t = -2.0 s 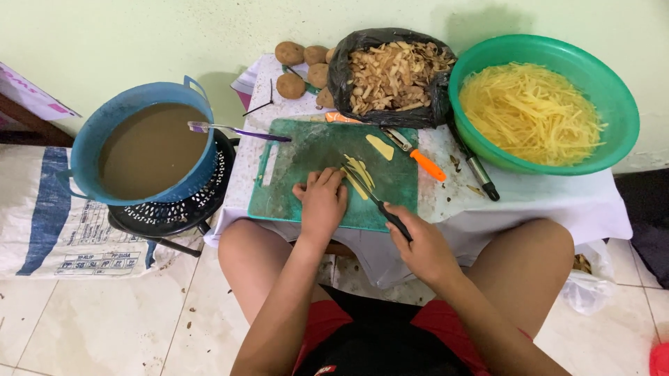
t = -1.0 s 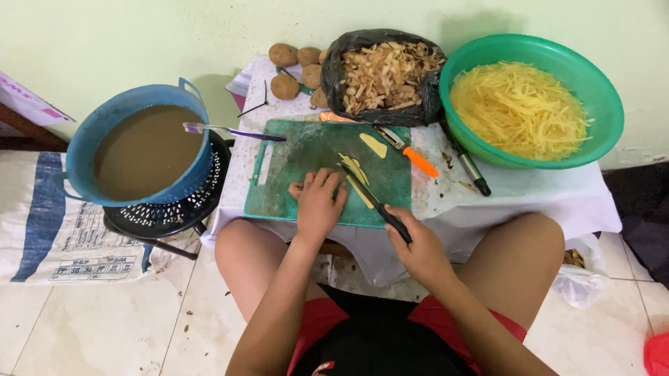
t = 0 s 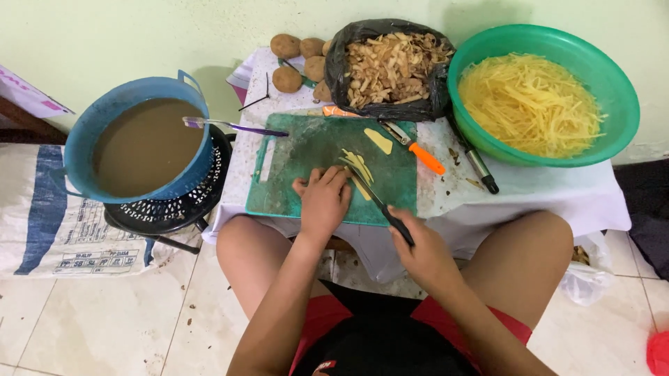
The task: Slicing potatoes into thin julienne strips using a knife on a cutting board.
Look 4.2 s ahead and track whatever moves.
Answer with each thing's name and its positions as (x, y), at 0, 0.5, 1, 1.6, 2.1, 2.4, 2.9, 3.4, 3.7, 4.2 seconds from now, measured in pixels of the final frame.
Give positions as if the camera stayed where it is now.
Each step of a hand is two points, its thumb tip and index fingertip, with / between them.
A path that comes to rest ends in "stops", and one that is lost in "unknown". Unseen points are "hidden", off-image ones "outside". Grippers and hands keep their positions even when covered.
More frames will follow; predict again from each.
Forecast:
black-handled kitchen knife: (380, 206) (392, 210) (396, 222) (384, 207) (374, 200) (386, 213) (388, 209) (381, 207) (367, 190) (396, 221)
right hand: (395, 229)/(390, 211) (405, 240)/(404, 218) (415, 262)/(418, 237) (399, 228)/(394, 209) (388, 222)/(385, 202) (402, 240)/(397, 219) (406, 235)/(400, 215) (396, 231)/(392, 213) (382, 215)/(379, 200) (409, 253)/(409, 230)

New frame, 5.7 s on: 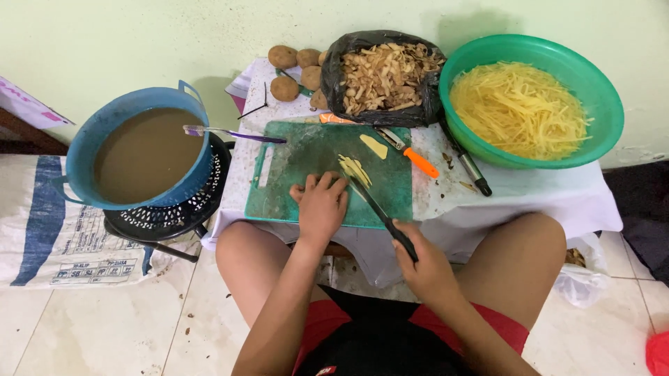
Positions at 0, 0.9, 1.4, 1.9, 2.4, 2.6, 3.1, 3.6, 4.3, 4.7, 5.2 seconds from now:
black-handled kitchen knife: (383, 217) (388, 219) (399, 230) (392, 220) (431, 234) (450, 217) (439, 216) (383, 228) (412, 202) (405, 199) (408, 196)
flat yellow potato slice: (374, 147) (374, 147) (374, 147) (374, 147) (374, 147) (374, 147) (376, 150) (319, 169) (313, 172) stops
left hand: (342, 191)/(345, 181) (343, 192)/(348, 184) (339, 191)/(345, 177) (359, 195)/(360, 178) (359, 196)/(358, 178) (359, 178)/(354, 161) (376, 156)/(368, 151) (307, 150)/(302, 162) (351, 194)/(351, 182) (349, 186)/(352, 178) (355, 190)/(359, 180)
right hand: (396, 250)/(396, 225) (404, 242)/(398, 221) (417, 262)/(414, 241) (408, 257)/(398, 231) (452, 268)/(441, 239) (469, 251)/(460, 220) (463, 245)/(455, 222) (403, 256)/(395, 232) (435, 215)/(430, 206) (426, 208)/(420, 202) (433, 202)/(423, 198)

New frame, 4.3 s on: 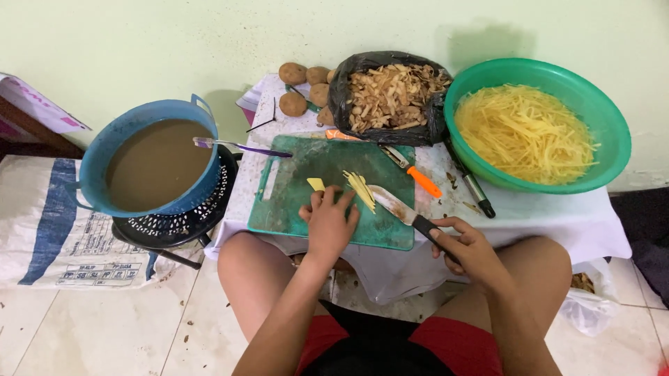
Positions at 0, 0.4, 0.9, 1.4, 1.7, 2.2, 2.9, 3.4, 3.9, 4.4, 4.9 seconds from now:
black-handled kitchen knife: (413, 218) (407, 215) (409, 212) (452, 184) (553, 145) (586, 140) (522, 165) (570, 129) (629, 156) (518, 146) (542, 146)
small bunch of potato strips: (360, 190) (358, 189) (366, 192) (413, 147) (560, 96) hidden hidden hidden hidden hidden hidden
left hand: (353, 208)/(354, 196) (352, 200)/(355, 192) (357, 204)/(361, 194) (347, 197)/(349, 188) (348, 209)/(346, 196) (350, 208)/(347, 196) (351, 210)/(348, 198) (354, 202)/(354, 198) (351, 210)/(348, 198) (346, 207)/(344, 197) (306, 196)/(305, 183)
right hand: (436, 232)/(431, 223) (427, 225)/(422, 219) (434, 218)/(425, 215) (488, 200)/(478, 190) (576, 173)/(578, 157) (592, 156)/(603, 144) (544, 181)/(544, 166) (587, 143)/(591, 135) (654, 174)/(652, 165) (533, 165)/(525, 161) (557, 166)/(558, 152)

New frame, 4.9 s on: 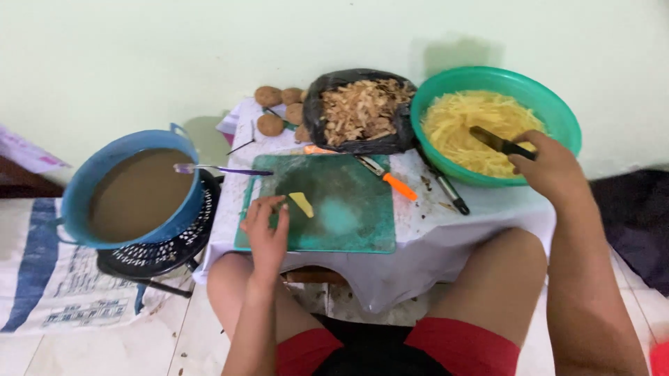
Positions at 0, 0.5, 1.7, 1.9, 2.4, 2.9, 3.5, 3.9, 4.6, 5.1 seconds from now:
black-handled kitchen knife: (502, 145) (398, 188) (368, 228) (363, 227) (365, 234) (356, 230) (366, 236) (360, 231) (370, 246) (361, 233)
flat yellow potato slice: (302, 204) (300, 202) (337, 211) (338, 212) stops
left hand: (287, 212)/(285, 199) (307, 213)/(293, 187) (332, 202)/(324, 196) (332, 209)/(328, 207) (332, 213)/(332, 210) stops
right hand: (517, 162)/(516, 149) (418, 211)/(417, 191) (381, 253)/(381, 236) (379, 249)/(375, 233) (382, 255)/(376, 240) (370, 257)/(365, 238) (378, 262)/(375, 240) (374, 255)/(368, 236) (386, 279)/(385, 254) (375, 255)/(370, 236)

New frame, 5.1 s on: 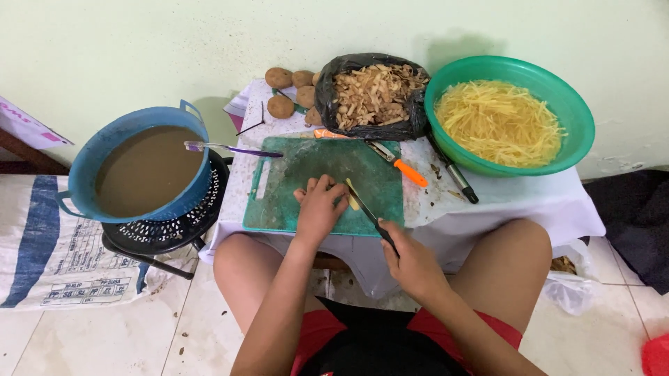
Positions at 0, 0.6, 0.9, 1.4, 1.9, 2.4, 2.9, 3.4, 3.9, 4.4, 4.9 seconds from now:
black-handled kitchen knife: (373, 219) (383, 233) (378, 214) (362, 206) (382, 230) (375, 214) (373, 214) (373, 220) (371, 214) (370, 216) (378, 211)
right hand: (386, 242)/(381, 223) (400, 262)/(395, 237) (395, 237)/(388, 220) (375, 229)/(372, 210) (396, 259)/(395, 236) (390, 233)/(384, 221) (389, 232)/(383, 222) (389, 242)/(385, 227) (386, 234)/(382, 218) (384, 236)/(379, 218) (391, 228)/(386, 213)

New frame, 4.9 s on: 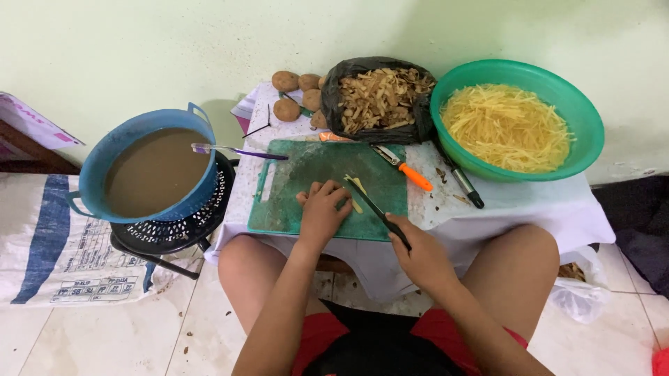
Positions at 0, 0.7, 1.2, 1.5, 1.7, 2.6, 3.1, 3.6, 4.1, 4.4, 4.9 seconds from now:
black-handled kitchen knife: (380, 214) (374, 221) (378, 218) (368, 213) (368, 214) (381, 229) (382, 219) (368, 214) (374, 214) (374, 221) (378, 231)
right hand: (394, 231)/(389, 215) (391, 244)/(385, 226) (393, 236)/(387, 221) (382, 232)/(379, 217) (383, 233)/(379, 217) (395, 247)/(392, 231) (399, 238)/(394, 223) (382, 230)/(378, 216) (388, 231)/(384, 216) (391, 239)/(384, 225) (390, 258)/(390, 237)

